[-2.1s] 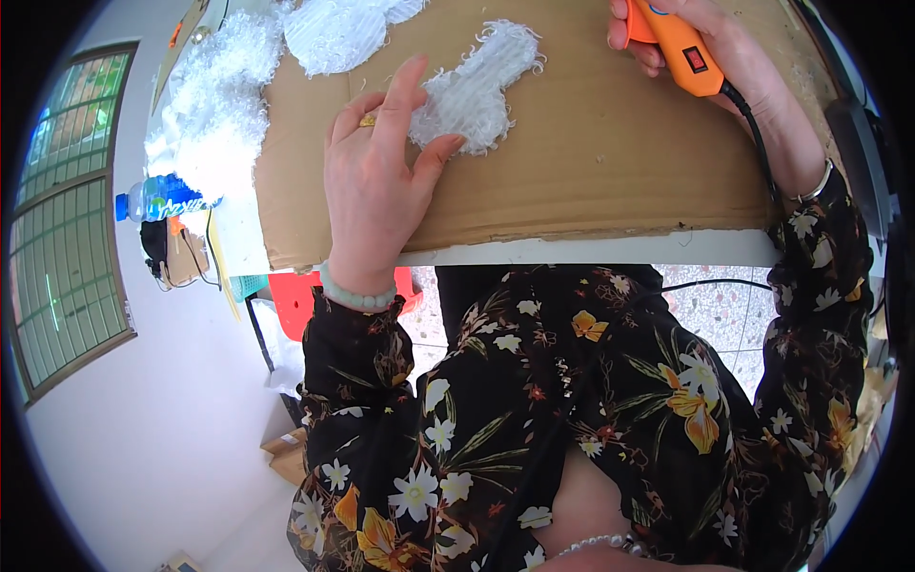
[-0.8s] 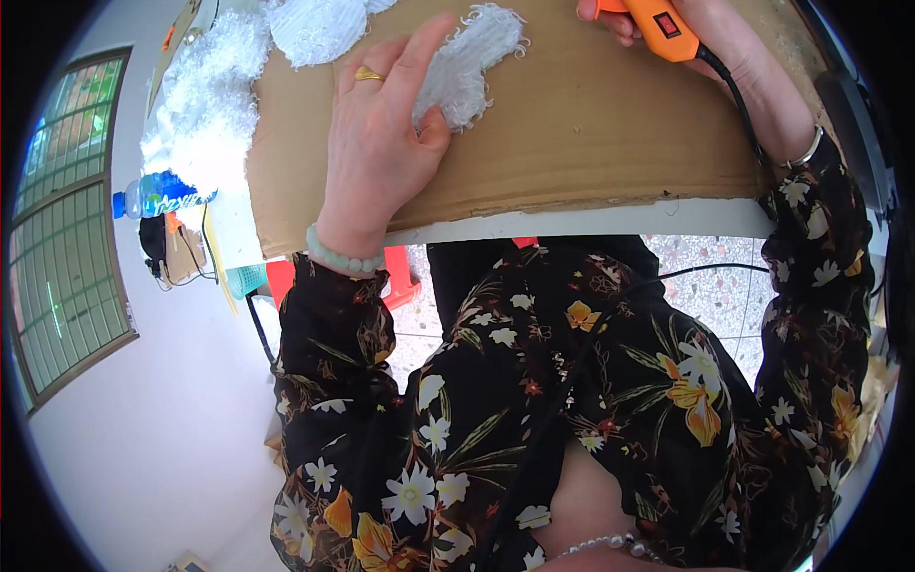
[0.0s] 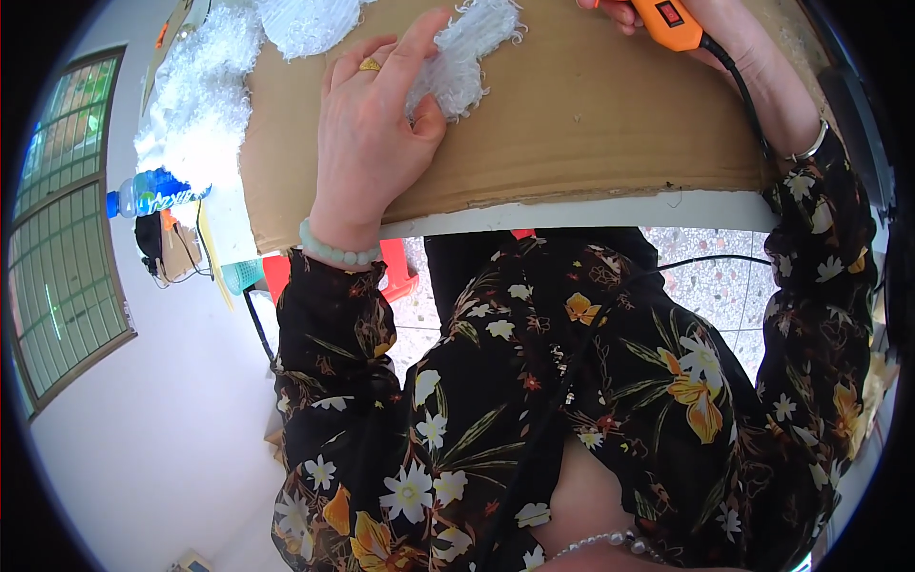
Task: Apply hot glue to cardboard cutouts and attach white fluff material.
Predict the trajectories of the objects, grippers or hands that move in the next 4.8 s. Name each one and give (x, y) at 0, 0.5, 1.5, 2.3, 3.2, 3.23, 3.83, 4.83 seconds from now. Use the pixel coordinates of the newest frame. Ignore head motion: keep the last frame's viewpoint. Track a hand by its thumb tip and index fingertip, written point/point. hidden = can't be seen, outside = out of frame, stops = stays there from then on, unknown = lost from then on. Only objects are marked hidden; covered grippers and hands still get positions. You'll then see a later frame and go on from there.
orange hot glue gun: (659, 10) (668, 6) outside outside outside outside outside hidden
folded white fluffy fabric piece: (463, 57) (457, 63) (459, 66) (458, 69) (466, 60) (461, 64) (458, 62) (452, 74)
left hand: (413, 96)/(450, 13) (407, 52)/outside (406, 33)/outside (408, 39)/(409, 2) (420, 49)/(419, 13) (418, 49)/(418, 13) (414, 35)/(417, 17) (282, 9)/outside
right hand: outside outside (567, 25)/(551, 4) (545, 35)/(562, 35) outside outside outside unknown

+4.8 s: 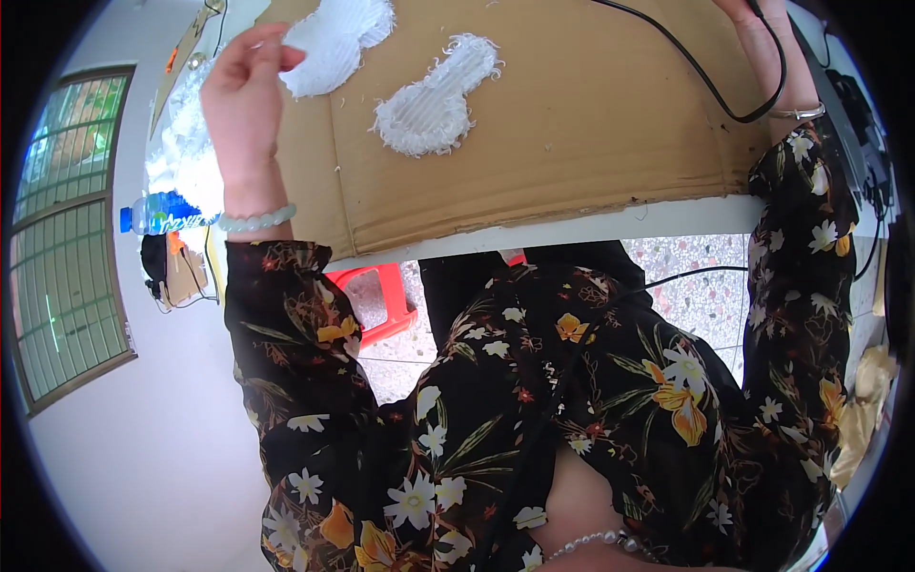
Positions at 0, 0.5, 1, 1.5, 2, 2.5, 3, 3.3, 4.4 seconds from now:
folded white fluffy fabric piece: (436, 97) (420, 82) (425, 61) (165, 130) hidden hidden hidden hidden hidden
left hand: (276, 39)/(286, 30) (429, 114)/(380, 76) (375, 76)/(355, 57) (151, 152)/(152, 163) (182, 76)/(195, 87) (227, 70)/(223, 64) (291, 20)/(277, 10) (287, 29)/(273, 33) (252, 70)/(240, 64)

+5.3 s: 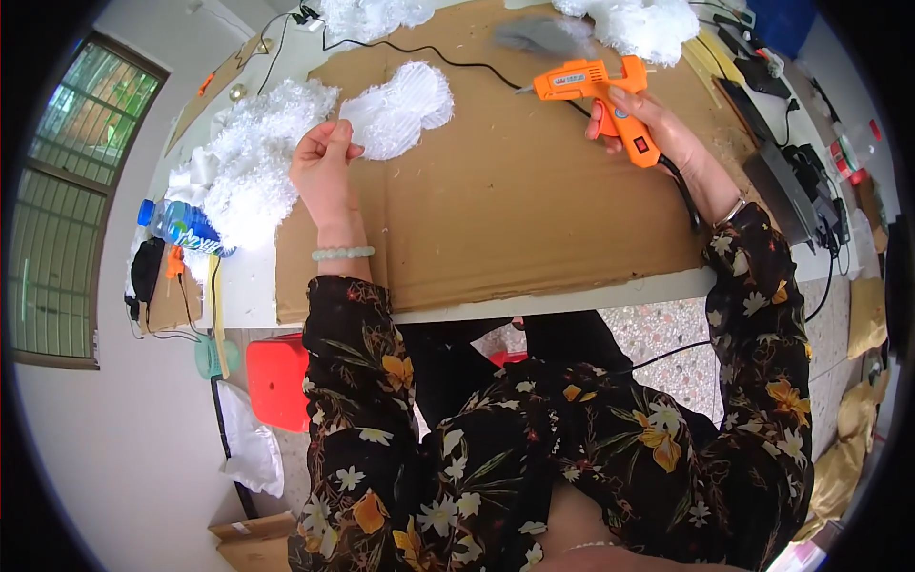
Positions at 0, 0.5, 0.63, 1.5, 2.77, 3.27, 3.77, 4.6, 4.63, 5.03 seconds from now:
orange hot glue gun: (605, 86) (603, 86) (603, 84) (602, 82) (636, 134) (630, 138) (638, 136) (630, 130) stops
white ribbed fluffy fabric cutout: (397, 109) (397, 109) (397, 109) (414, 100) (459, 169) (516, 179) (508, 177) stops
left hand: (341, 123)/(334, 125) (329, 125)/(331, 121) (351, 122)/(341, 113) (397, 34)/(395, 35) (459, 128)/(458, 124) (500, 157)/(496, 138) (459, 180)/(466, 161) (474, 201)/(484, 165) (476, 201)/(483, 164) (462, 215)/(468, 204)
right hand: (609, 83)/(591, 109) (616, 83)/(597, 111) (614, 80)/(595, 108) (605, 72)/(586, 98) (622, 53)/(599, 72) (611, 53)/(583, 66) (618, 52)/(598, 77) (610, 60)/(591, 85) stops

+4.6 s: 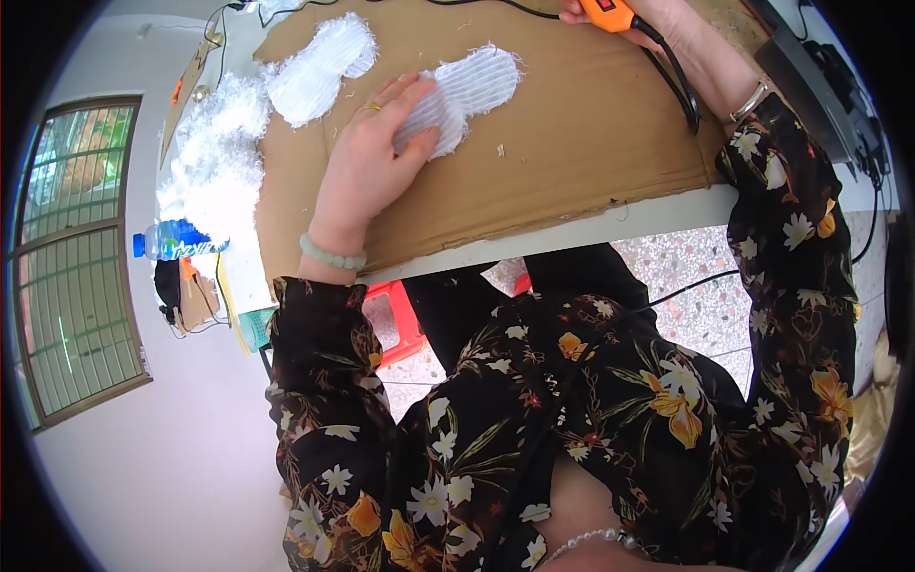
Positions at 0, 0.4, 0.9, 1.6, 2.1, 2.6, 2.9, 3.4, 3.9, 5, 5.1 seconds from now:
orange hot glue gun: (603, 9) (599, 4) (604, 3) outside outside outside outside outside outside (678, 6) (662, 4)
white ribbed fluffy fabric cutout: (457, 92) (451, 94) (431, 130) (434, 116) (414, 123) (436, 127) stops
sheer gray mesh piece: hidden hidden hidden hidden hidden outside outside outside (383, 104) (446, 131) (436, 137)
left hand: (428, 130)/(427, 87) (415, 150)/(415, 137) (368, 154)/(363, 131) (503, 150)/(477, 79) (473, 139)/(440, 58) outside outside outside (315, 173)/(312, 156) (403, 180)/(414, 154) (401, 184)/(410, 158)

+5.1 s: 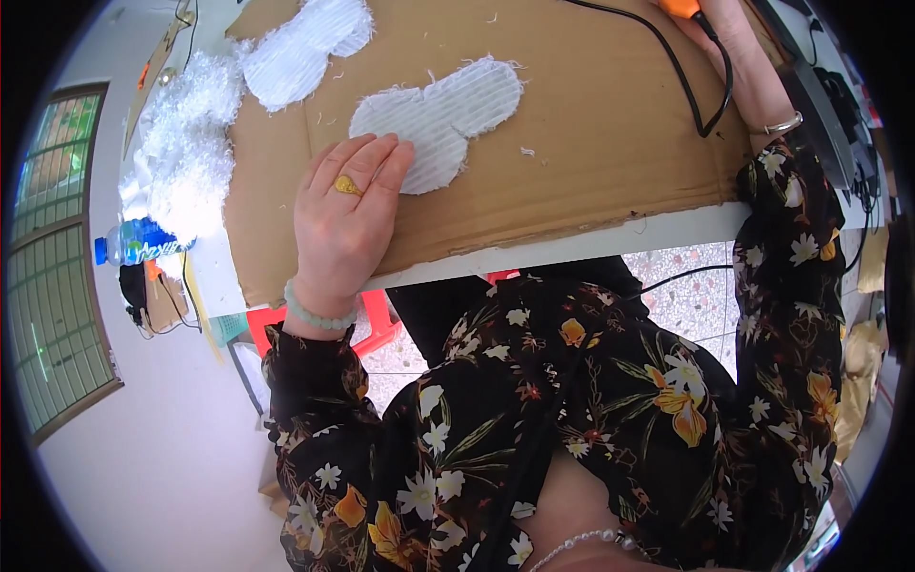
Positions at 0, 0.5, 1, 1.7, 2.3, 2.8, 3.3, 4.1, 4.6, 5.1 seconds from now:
orange hot glue gun: (678, 6) (695, 14) (684, 11) (687, 15) (618, 13) (585, 31) (588, 18) outside (428, 37) (433, 39)
white ribbed fluffy fabric cutout: (436, 120) (436, 120) (436, 120) (436, 120) (436, 120) (434, 100) (431, 101) (428, 116) (416, 107) (416, 107)
sheer gray mesh piece: (433, 124) (441, 119) (433, 121) (438, 116) (447, 104) (440, 97) (438, 97) (429, 117) (416, 109) (416, 109)
left hand: (390, 176)/(402, 147) (387, 172)/(408, 146) (387, 170)/(406, 142) (394, 171)/(411, 146) (424, 178)/(443, 132) (495, 207)/(485, 122) (501, 208)/(484, 120) (420, 192)/(393, 133) (432, 195)/(418, 148) (430, 195)/(420, 152)
right hand: outside outside outside outside outside (541, 13)/(519, 14) (551, 19)/(523, 17) outside (358, 14)/(359, 25) (355, 15)/(363, 27)

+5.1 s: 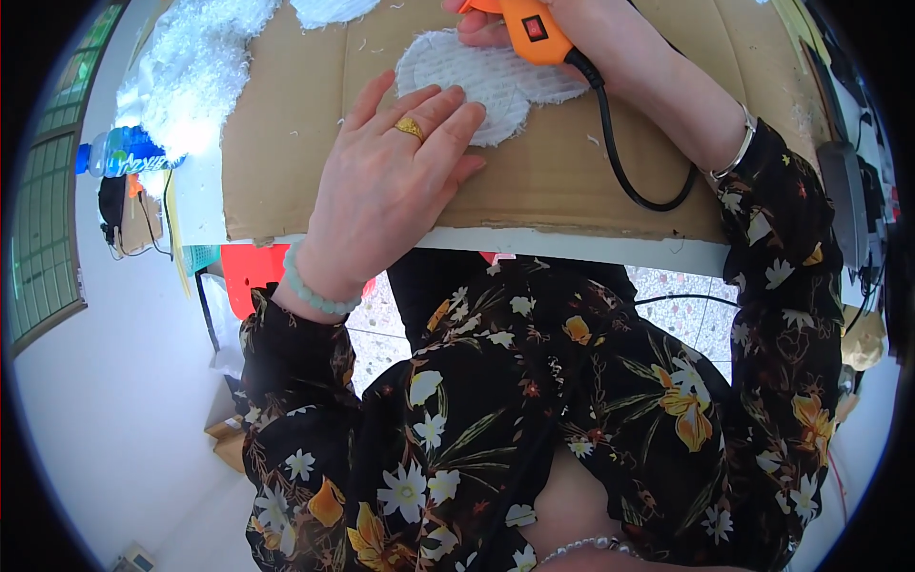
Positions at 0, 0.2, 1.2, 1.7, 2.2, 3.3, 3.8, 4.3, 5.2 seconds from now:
orange hot glue gun: (522, 11) (564, 22) (627, 60) (630, 37) (576, 9) (552, 6) (571, 12) (582, 19) (582, 18)
left hand: (467, 157)/(476, 111) (478, 149)/(490, 100) (475, 138)/(466, 84) (469, 133)/(456, 86) (478, 145)/(473, 94) (470, 156)/(471, 98) (471, 159)/(475, 104) unknown
right hand: outside outside outside outside (560, 39)/(540, 27) (532, 41)/(524, 33) (555, 45)/(547, 36) (570, 52)/(558, 37) (567, 60)/(547, 30)

